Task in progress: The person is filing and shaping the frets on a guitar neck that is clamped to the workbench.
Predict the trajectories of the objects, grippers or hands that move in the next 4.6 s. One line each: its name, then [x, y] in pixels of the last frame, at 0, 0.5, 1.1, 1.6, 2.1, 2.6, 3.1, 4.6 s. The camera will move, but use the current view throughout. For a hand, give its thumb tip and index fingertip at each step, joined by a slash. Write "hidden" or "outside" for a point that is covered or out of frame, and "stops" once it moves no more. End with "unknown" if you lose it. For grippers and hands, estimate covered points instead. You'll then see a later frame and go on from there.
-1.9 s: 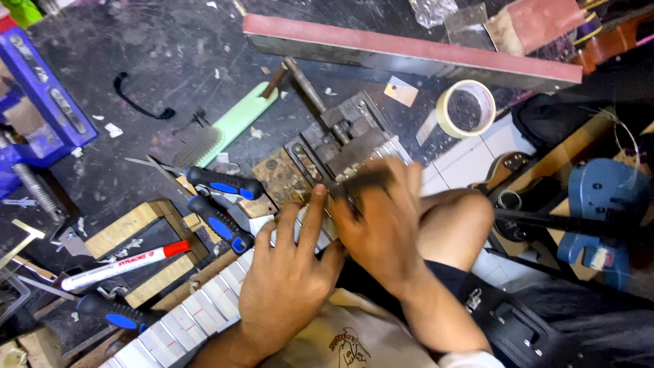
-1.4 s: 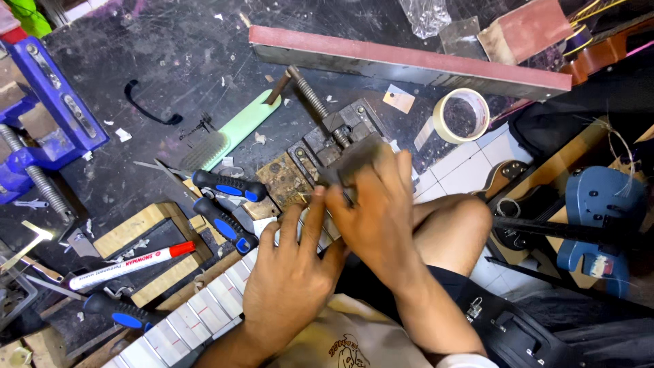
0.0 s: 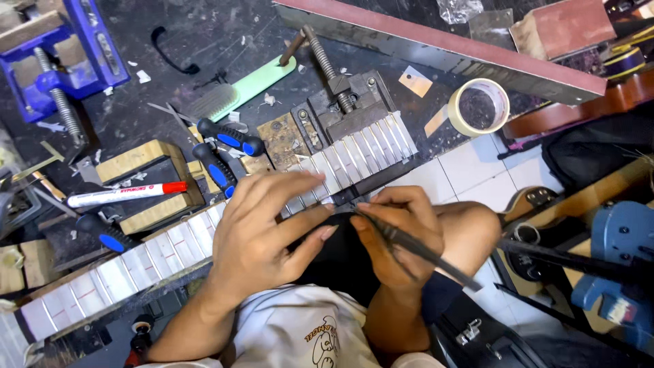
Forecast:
dark gray sandpaper strip folded over a fret file: [411, 246] [367, 273] [345, 251] [359, 274] [377, 268] [388, 257] [384, 271] [387, 284]
left hand: [332, 227]/[326, 212] [334, 249]/[330, 232] [339, 249]/[327, 216] [339, 270]/[323, 242] [313, 264]/[317, 251] [336, 270]/[343, 257] [329, 264]/[332, 254] [322, 273]/[328, 284]
right hand: [353, 216]/[362, 207] [339, 225]/[331, 217] [341, 251]/[333, 211] [354, 306]/[340, 226] [343, 265]/[341, 245] [366, 259]/[352, 243] [361, 272]/[347, 246] [330, 287]/[332, 269]

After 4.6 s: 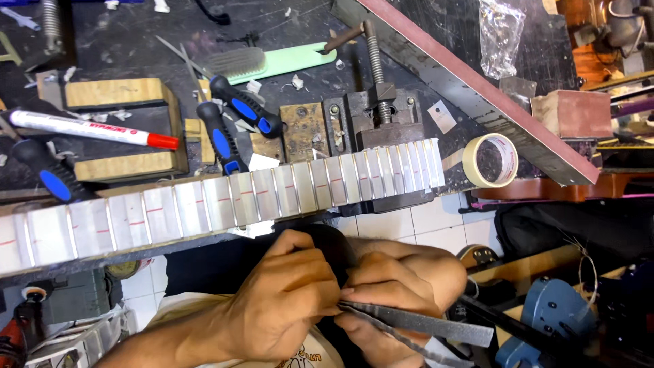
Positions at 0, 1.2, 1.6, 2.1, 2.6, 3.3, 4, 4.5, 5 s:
dark gray sandpaper strip folded over a fret file: [409, 325] [426, 234] [412, 204] [399, 150] [397, 163] [411, 156] [422, 203] [418, 173] [412, 153]
left hand: [331, 293]/[333, 307] [313, 202]/[307, 161] [315, 208]/[307, 161] [316, 209]/[308, 160] [318, 212]/[310, 162] [319, 212]/[311, 160] [321, 209]/[313, 159] stops
right hand: [341, 313]/[342, 291] [366, 204]/[372, 212] [363, 175]/[383, 175] [357, 143]/[373, 174] [361, 141]/[376, 165] [360, 148]/[376, 148] [367, 178]/[383, 181] [368, 159]/[378, 163] [364, 145]/[385, 135]

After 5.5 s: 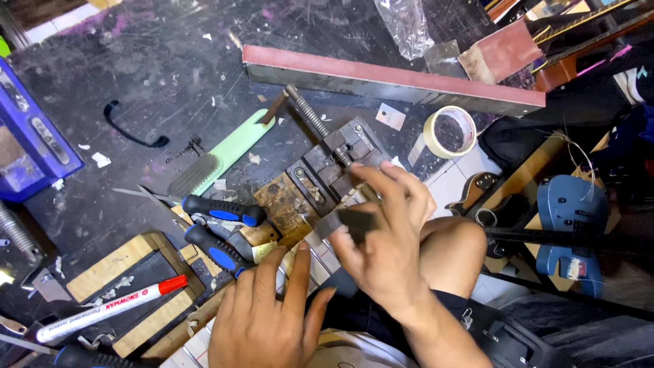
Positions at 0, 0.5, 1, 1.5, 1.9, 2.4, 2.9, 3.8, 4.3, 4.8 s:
dark gray sandpaper strip folded over a fret file: [346, 222] [350, 232] [378, 241] [401, 252] [404, 220] [414, 234] [414, 235] [411, 230] [369, 230] [331, 219]
right hand: [339, 219]/[346, 212] [345, 222]/[353, 228] [346, 234]/[356, 230] [355, 246]/[368, 245] [358, 232]/[369, 227] [365, 243]/[379, 253] [366, 241]/[386, 266] [367, 241]/[380, 247] [347, 232]/[350, 227] [343, 214]/[357, 220]

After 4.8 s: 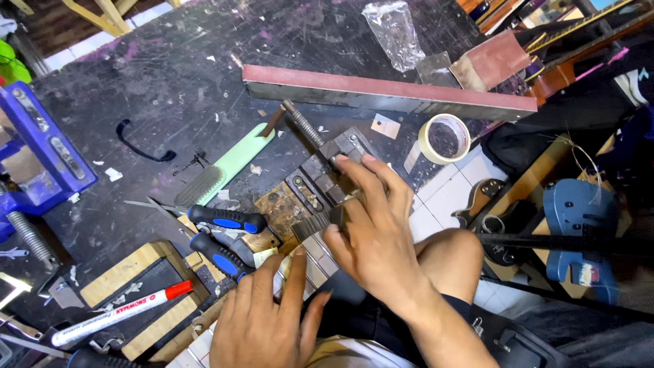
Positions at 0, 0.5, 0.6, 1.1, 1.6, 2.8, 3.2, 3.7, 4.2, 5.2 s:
dark gray sandpaper strip folded over a fret file: [322, 222] [327, 225] [377, 260] [393, 268] [405, 252] [418, 281] [403, 265] [404, 263] [397, 245] [360, 218]
right hand: [334, 217]/[347, 222] [332, 218]/[341, 215] [353, 253]/[360, 245] [353, 253]/[366, 250] [359, 246]/[378, 249] [384, 255]/[380, 249] [369, 243]/[370, 237] [362, 242]/[366, 240] [353, 235]/[359, 239] [334, 228]/[340, 212]

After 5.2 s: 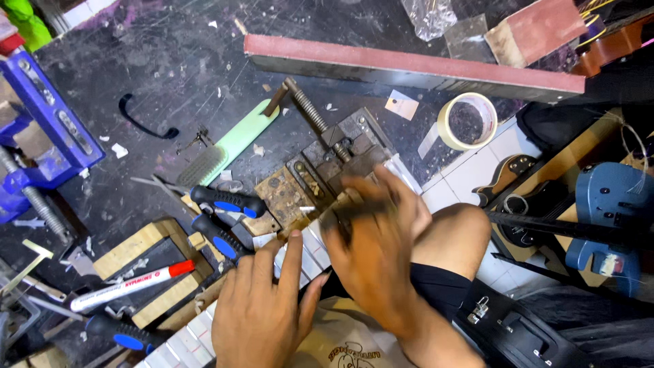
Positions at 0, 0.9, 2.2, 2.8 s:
dark gray sandpaper strip folded over a fret file: [358, 213] [391, 246] [374, 286] [319, 235]
right hand: [330, 221]/[338, 204] [349, 236]/[352, 238] [350, 244]/[353, 246] [330, 224]/[331, 219]

